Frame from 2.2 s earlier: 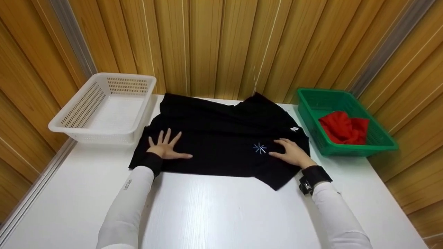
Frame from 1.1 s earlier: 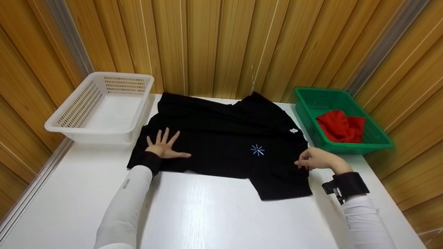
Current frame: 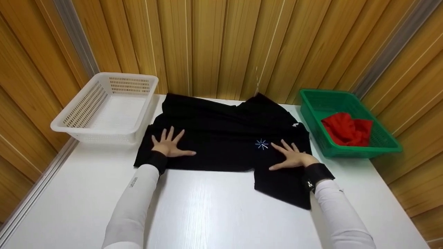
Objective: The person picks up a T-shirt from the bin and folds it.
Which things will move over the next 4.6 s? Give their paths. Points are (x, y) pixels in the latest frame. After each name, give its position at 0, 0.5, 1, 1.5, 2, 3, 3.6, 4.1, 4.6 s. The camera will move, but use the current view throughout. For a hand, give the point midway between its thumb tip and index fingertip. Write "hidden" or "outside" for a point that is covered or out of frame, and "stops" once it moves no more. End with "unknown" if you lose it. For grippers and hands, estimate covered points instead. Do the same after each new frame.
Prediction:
black T-shirt: (226, 138) (227, 138) (228, 139) (227, 140) (227, 139) (227, 143) (225, 150) stops
left hand: (193, 144) (183, 150) (183, 158) (184, 168) (177, 161) (161, 166) unknown
right hand: (275, 158) (274, 156) (276, 169) (282, 185) (284, 172) (292, 176) (298, 187) (288, 156) (283, 140)

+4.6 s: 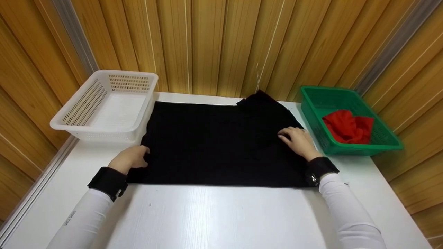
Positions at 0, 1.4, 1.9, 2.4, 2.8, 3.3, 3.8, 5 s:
black T-shirt: (224, 145) (225, 145) (227, 148) (229, 159) (229, 160) (227, 165) (227, 165) (227, 170)
left hand: (150, 161) (177, 168) (177, 170) (173, 183) (179, 170) (178, 171) (186, 143) (185, 134)
right hand: (284, 138) (277, 172) (280, 177) (284, 191) (276, 172) (277, 172) (275, 138) (271, 139)

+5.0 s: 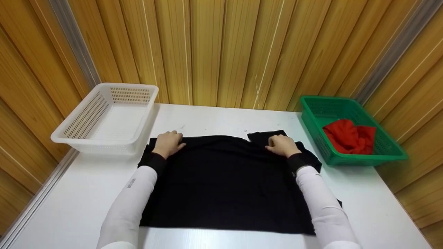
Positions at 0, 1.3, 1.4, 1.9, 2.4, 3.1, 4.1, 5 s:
left hand: (185, 145) (185, 151) (186, 150) (182, 131) (176, 143) (159, 160) (157, 167) (145, 178)
right hand: (272, 149) (273, 143) (274, 140) (281, 127) (291, 147) (295, 182) (286, 208) (289, 214)

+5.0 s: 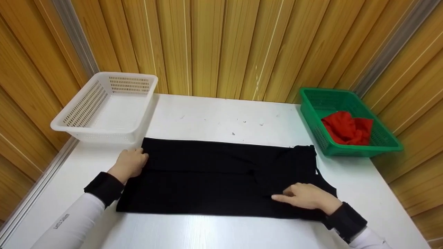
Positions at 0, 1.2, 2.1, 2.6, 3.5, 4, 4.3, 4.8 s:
black T-shirt: (228, 178) (231, 169) (233, 143) (234, 142) (221, 139) (227, 149) (226, 150) (226, 156)
left hand: (145, 166) (182, 167) (191, 144) (182, 144) (187, 161) (206, 179) (211, 169) (227, 183)
right hand: (285, 202) (273, 181) (272, 154) (264, 156) (247, 140) (250, 133) (241, 132) (229, 135)

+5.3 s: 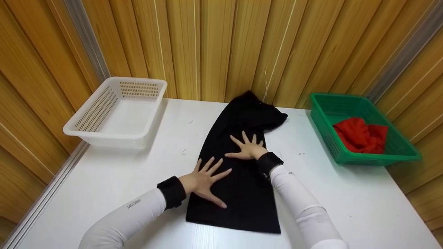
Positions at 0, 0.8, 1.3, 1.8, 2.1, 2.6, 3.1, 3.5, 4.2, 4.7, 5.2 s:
black T-shirt: (237, 160) (238, 159) (237, 160) (236, 160) (236, 160) (237, 160) (236, 159) (237, 162) (243, 160) (242, 149) (242, 149)
left hand: (231, 190) (231, 195) (227, 200) (225, 216) (224, 218) (217, 215) (217, 212) (217, 216) (227, 184) (223, 144) (216, 140)
right hand: (232, 147) (246, 173) (250, 201) (253, 219) (256, 222) (260, 219) (260, 217) (261, 220) (276, 191) (272, 152) (272, 147)

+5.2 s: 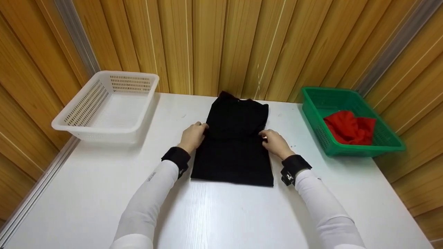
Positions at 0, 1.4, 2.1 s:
left hand: (209, 134) (217, 172) unknown
right hand: (265, 140) (239, 174) unknown

